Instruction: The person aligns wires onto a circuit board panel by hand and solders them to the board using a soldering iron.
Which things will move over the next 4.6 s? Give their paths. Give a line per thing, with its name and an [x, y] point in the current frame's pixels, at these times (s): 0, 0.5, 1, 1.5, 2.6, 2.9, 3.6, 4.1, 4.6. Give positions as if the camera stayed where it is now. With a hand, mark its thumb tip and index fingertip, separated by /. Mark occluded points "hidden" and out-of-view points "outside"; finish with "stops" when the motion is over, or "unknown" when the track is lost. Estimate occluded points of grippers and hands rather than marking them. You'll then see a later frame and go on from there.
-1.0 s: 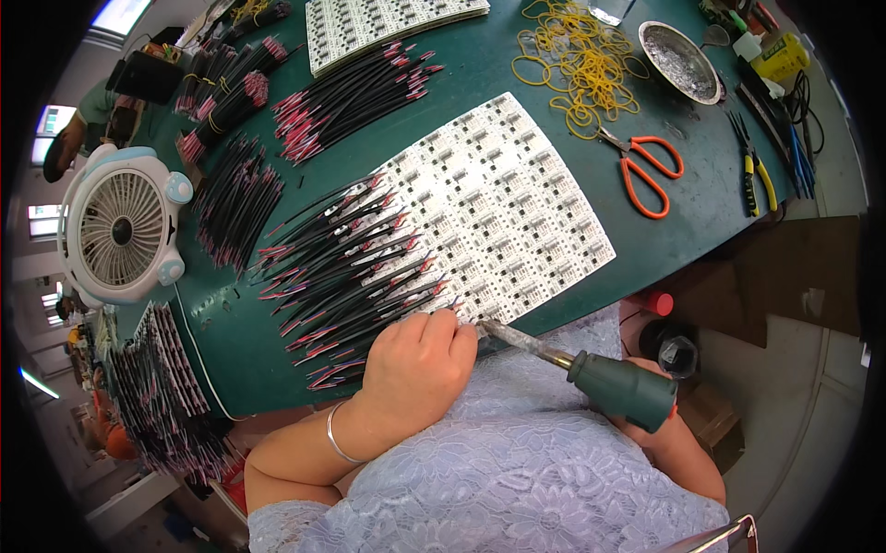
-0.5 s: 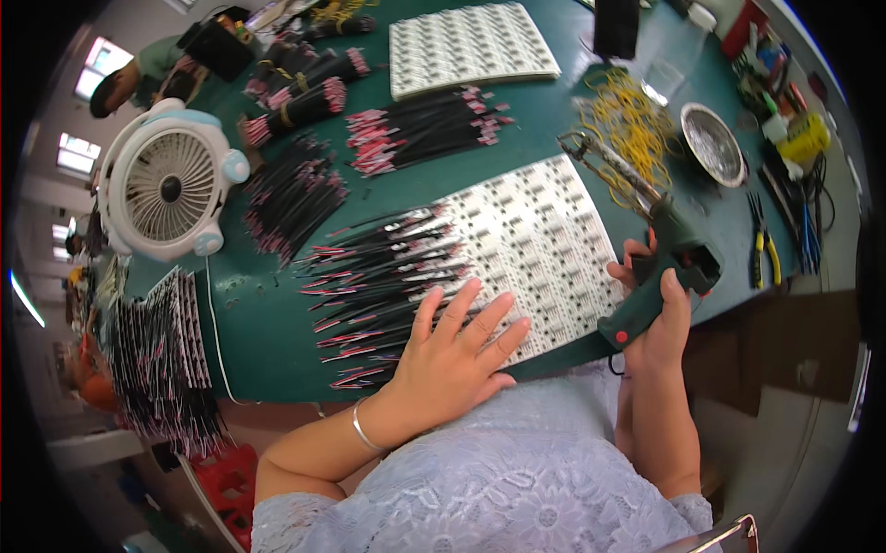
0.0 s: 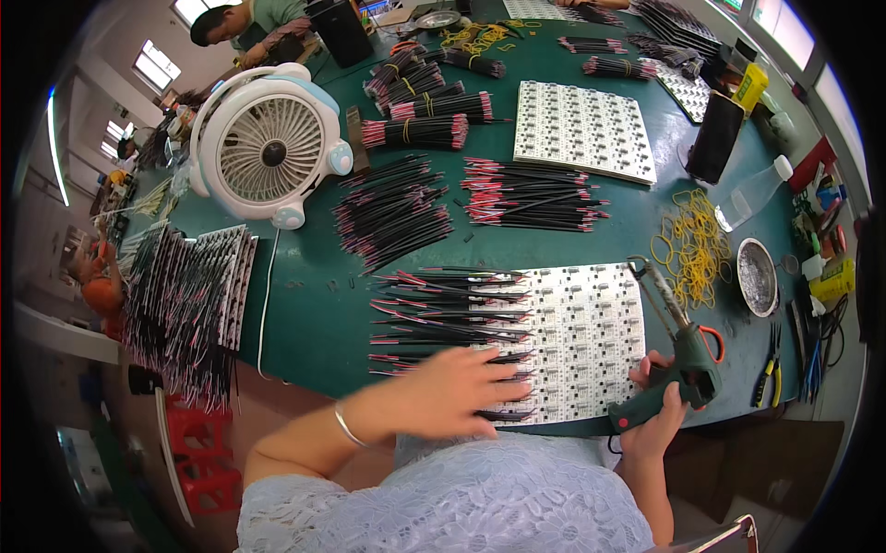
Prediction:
green soldering iron gun: [688, 357] [702, 362] [699, 363] [694, 362] [693, 360] [696, 361] [696, 360] [698, 365] [753, 369]
handful of black wires with red tips: hidden [552, 201] [547, 162] [542, 193] [504, 182] [539, 149] [503, 192] [576, 291] [483, 278]
left hand: [491, 425]/[519, 381] [555, 192]/[565, 174] [558, 155]/[565, 145] [552, 228]/[562, 195] [512, 157]/[520, 149] [548, 152]/[549, 144] [513, 166]/[525, 160] [594, 293]/[617, 272] [508, 290]/[521, 275]
right hand: [676, 382]/[676, 354] [693, 391]/[683, 364] [689, 388]/[679, 363] [683, 388]/[676, 364] [684, 388]/[677, 363] [687, 389]/[677, 363] [688, 387]/[678, 360] [686, 392]/[676, 366] [738, 408]/[725, 367]

